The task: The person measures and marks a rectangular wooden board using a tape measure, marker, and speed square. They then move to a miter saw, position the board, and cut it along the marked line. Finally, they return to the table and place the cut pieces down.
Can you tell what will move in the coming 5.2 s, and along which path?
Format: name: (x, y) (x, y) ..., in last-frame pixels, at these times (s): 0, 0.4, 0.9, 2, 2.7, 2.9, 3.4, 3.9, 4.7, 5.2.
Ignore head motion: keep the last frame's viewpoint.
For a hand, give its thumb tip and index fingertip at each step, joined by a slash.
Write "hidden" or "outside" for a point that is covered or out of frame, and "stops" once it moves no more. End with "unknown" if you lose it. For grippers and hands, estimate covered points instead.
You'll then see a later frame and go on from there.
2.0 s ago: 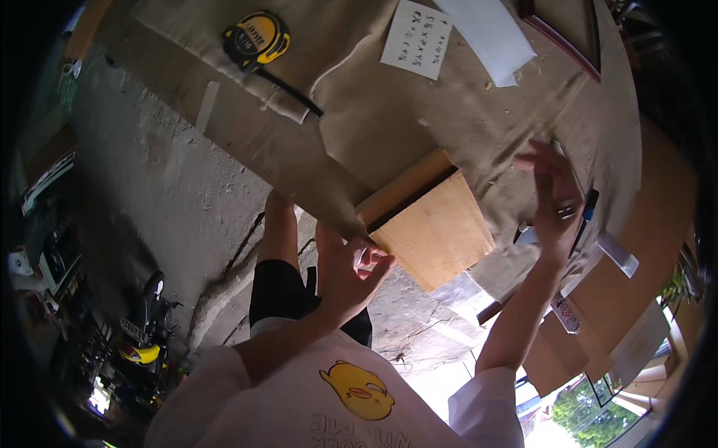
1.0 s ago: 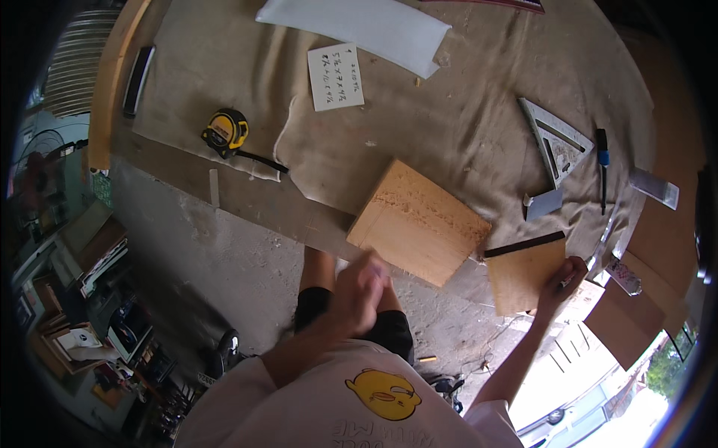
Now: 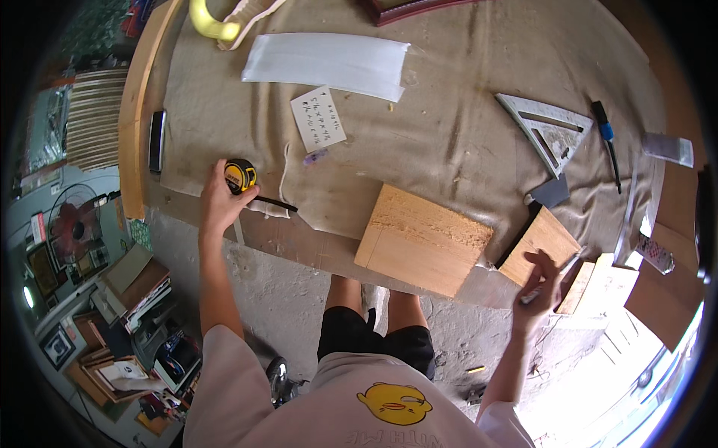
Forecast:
yellow and black tape measure: (238, 176) (288, 262) (266, 186) (277, 161) (277, 162) (277, 162) (278, 161) (273, 200) (267, 209) (267, 209)
white marker pen: (546, 282) (365, 284) (462, 279) (437, 246) (433, 250) (433, 248) (434, 250) (410, 309) (400, 303) (399, 303)
left hand: (252, 185)/(229, 160) (318, 292)/(256, 224) (308, 186)/(247, 159) (311, 160)/(262, 141) (312, 161)/(262, 141) (311, 161)/(262, 141) (312, 161)/(262, 141) (306, 200)/(256, 179) (297, 209)/(251, 191) (298, 209)/(251, 190)
right hand: (536, 265)/(542, 252) (320, 301)/(334, 269) (440, 264)/(448, 256) (423, 215)/(427, 206) (415, 222)/(414, 220) (414, 221)/(414, 219) (414, 222)/(414, 220) (395, 284)/(397, 281) (384, 271)/(387, 269) (383, 270)/(388, 269)

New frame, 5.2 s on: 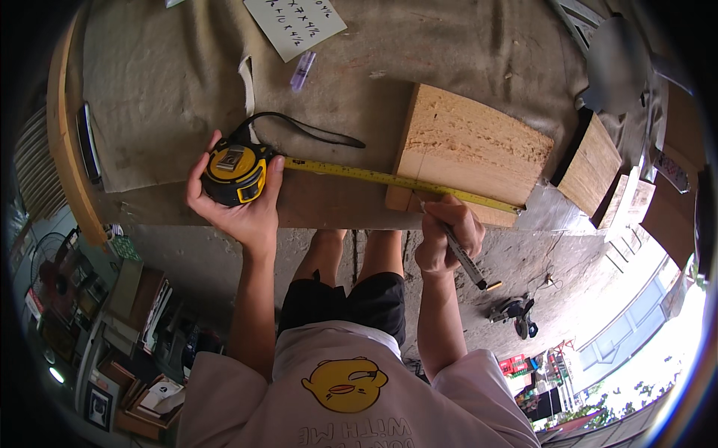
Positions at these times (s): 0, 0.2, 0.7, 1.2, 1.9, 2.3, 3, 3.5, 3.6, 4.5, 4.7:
large rectangular wooden board: (470, 153) (470, 153) (470, 153) (470, 153) (470, 153) (470, 153) (470, 153) (470, 153) (470, 153) (464, 119) (429, 114)
yellow and black tape measure: (236, 172) (237, 171) (241, 169) (150, 195) (187, 150) stops
white marker pen: (459, 252) (458, 252) (506, 242) (575, 191) (655, 108) (552, 263) (553, 287) (449, 263) (441, 243) (485, 205) (516, 107)
metal triangular speed square: (578, 20) (578, 20) (578, 20) (578, 20) (630, 50) (555, 182) (542, 196) (478, 165) (485, 155) (433, 108) (391, 126)
right hand: (425, 212)/(432, 208) (427, 209)/(429, 209) (495, 226)/(492, 223) (585, 30)/(591, 10) (644, 66)/(656, 63) (526, 217)/(540, 223) (568, 249)/(532, 224) (472, 230)/(456, 229) (466, 214)/(451, 210) (488, 185)/(518, 190) (487, 123)/(505, 94)

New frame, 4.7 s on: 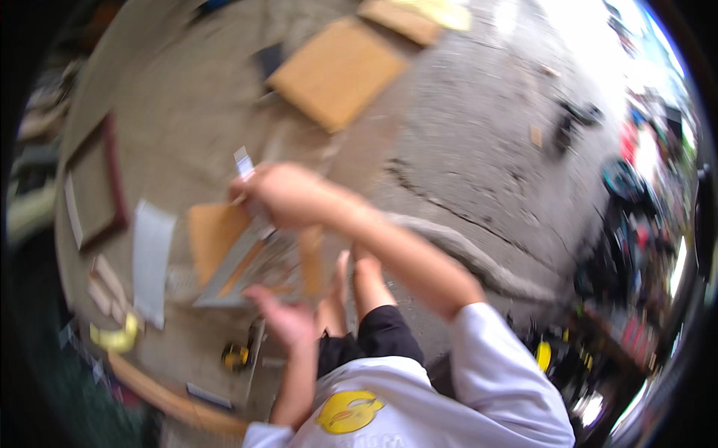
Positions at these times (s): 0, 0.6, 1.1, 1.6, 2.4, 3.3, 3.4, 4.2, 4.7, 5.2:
large rectangular wooden board: (252, 249) (266, 239) stops
white marker pen: (251, 185) (289, 168) (299, 164) (299, 163) (339, 192) (332, 209) (333, 210) (338, 219) (347, 240) (356, 259)
metal triangular speed square: (256, 272) (286, 241) (287, 237) (288, 236) stops
left hand: (245, 291)/(262, 270) (298, 287)/(281, 264) (288, 285)/(284, 263) (294, 285)/(285, 262) (314, 270)/(292, 234) (316, 273)/(295, 236) (317, 272)/(295, 236) (316, 266)/(292, 233) stops
right hand: (261, 211)/(239, 199) (269, 172)/(264, 161) (275, 169)/(276, 159) (276, 165)/(278, 156) (306, 186)/(308, 177) (303, 205)/(303, 196) (304, 206)/(303, 197) (309, 215)/(307, 203) (320, 234)/(316, 221) (329, 253)/(326, 238)

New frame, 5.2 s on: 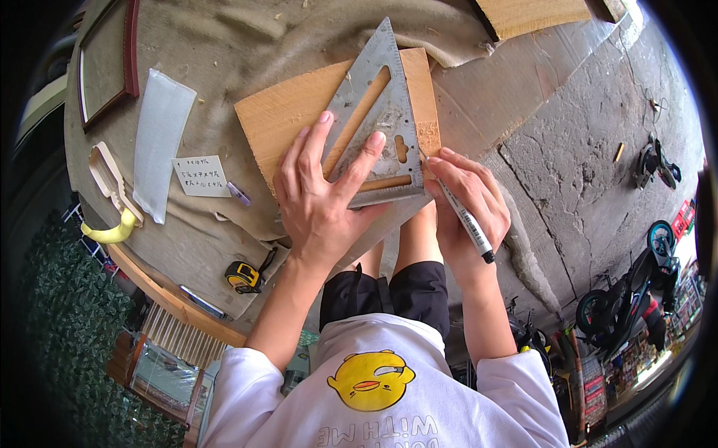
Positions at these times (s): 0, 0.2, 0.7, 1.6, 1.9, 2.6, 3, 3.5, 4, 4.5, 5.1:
large rectangular wooden board: (341, 131) (341, 131) (341, 131) (347, 130) (350, 128) (357, 140) (304, 130) (288, 115) (286, 72) (299, 53) (295, 45)
white marker pen: (462, 213) (461, 228) (459, 251) (471, 104) (469, 80) (473, 72) (374, 2) (400, 4) (519, 78) (532, 57) (531, 90)
metal triangular speed square: (374, 130) (373, 129) (375, 127) (312, 182) (317, 164) (319, 176) (294, 180) (231, 80) (272, 7) outside outside
left hand: (395, 191)/(380, 138) (393, 191)/(379, 138) (381, 191)/(383, 138) (319, 236)/(328, 239) (342, 217)/(344, 212) (336, 232)/(340, 231) (317, 232)/(331, 238) (266, 176)/(264, 195) (295, 101)/(297, 101) (349, 69)/(346, 67) (340, 34)/(336, 3)
right hand: (425, 185)/(435, 166) (425, 200)/(436, 183) (431, 228)/(440, 212) (440, 119)/(466, 97) (449, 93)/(452, 74) (431, 77)/(456, 65) (337, 23)/(362, 7) (367, 16)/(397, 7) (407, 85)/outside (448, 55)/(509, 40) (455, 53)/(515, 58)

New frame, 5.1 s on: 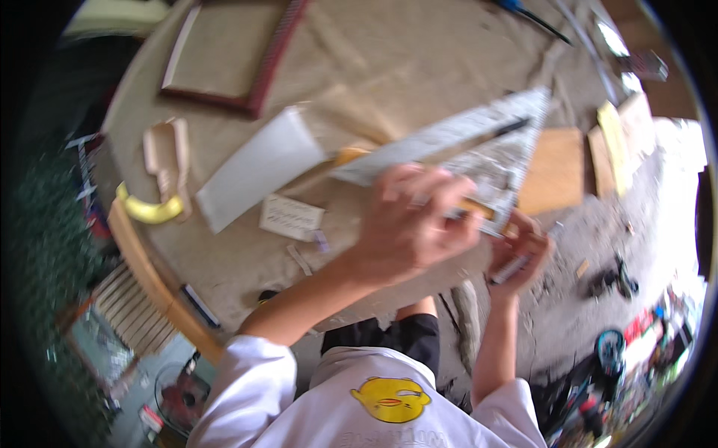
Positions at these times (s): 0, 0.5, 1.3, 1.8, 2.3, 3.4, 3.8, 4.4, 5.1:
large rectangular wooden board: (421, 185) (435, 201) (428, 204) (435, 205) (431, 207) (422, 201) stops
white marker pen: (521, 260) (508, 260) (495, 277) (507, 269) (503, 272) (509, 263) (510, 262) (506, 267) (531, 288)
metal triangular speed square: (471, 157) (457, 169) (426, 178) (435, 177) (444, 179) (448, 171) (451, 169) (445, 175) (444, 173)
left hand: (464, 219)/(477, 218) (380, 209)/(399, 201) (361, 219)/(378, 219) (363, 215)/(382, 210) (395, 237)/(373, 199) (427, 228)/(440, 228) (421, 217)/(436, 209) (406, 220)/(421, 218) (406, 215)/(418, 221)
right hand: (496, 233)/(520, 240) (465, 240)/(498, 254) (446, 262)/(481, 267) (455, 257)/(500, 259) (454, 255)/(493, 266) (463, 245)/(499, 258) (463, 243)/(499, 257) (457, 250)/(496, 264) (510, 304)/(529, 263)

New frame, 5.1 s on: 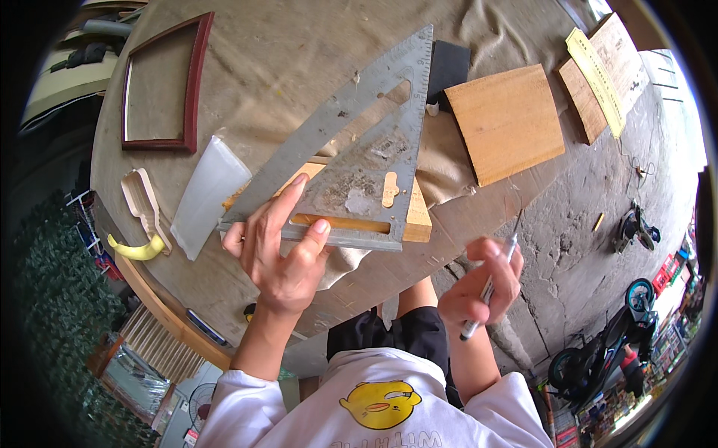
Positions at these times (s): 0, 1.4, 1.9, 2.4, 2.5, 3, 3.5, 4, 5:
large rectangular wooden board: (331, 204) (333, 206) (336, 196) (368, 232) (384, 245) (399, 247) (380, 249) (373, 252) (374, 254)
white marker pen: (491, 284) (425, 324) (467, 227) (475, 250) (479, 266) (476, 292) (460, 296) (487, 261) (492, 255)
metal triangular speed square: (352, 162) (357, 165) (355, 147) (352, 169) (369, 210) (406, 262) (388, 263) (409, 264) (414, 268)
left hand: (321, 219)/(325, 225) (332, 222)/(326, 229) (337, 210)/(326, 211) (319, 245)/(320, 251) (333, 269)/(337, 276) (374, 286)/(379, 287) (371, 294)/(377, 295) (369, 295)/(372, 300) (368, 292)/(368, 292)
right hand: (461, 309)/(488, 251) (417, 294)/(424, 291) (426, 215)/(441, 185) (436, 245)/(455, 223) (447, 259)/(462, 241) (463, 277)/(471, 266) (437, 282)/(460, 270) (458, 250)/(478, 237) (464, 245)/(479, 237)

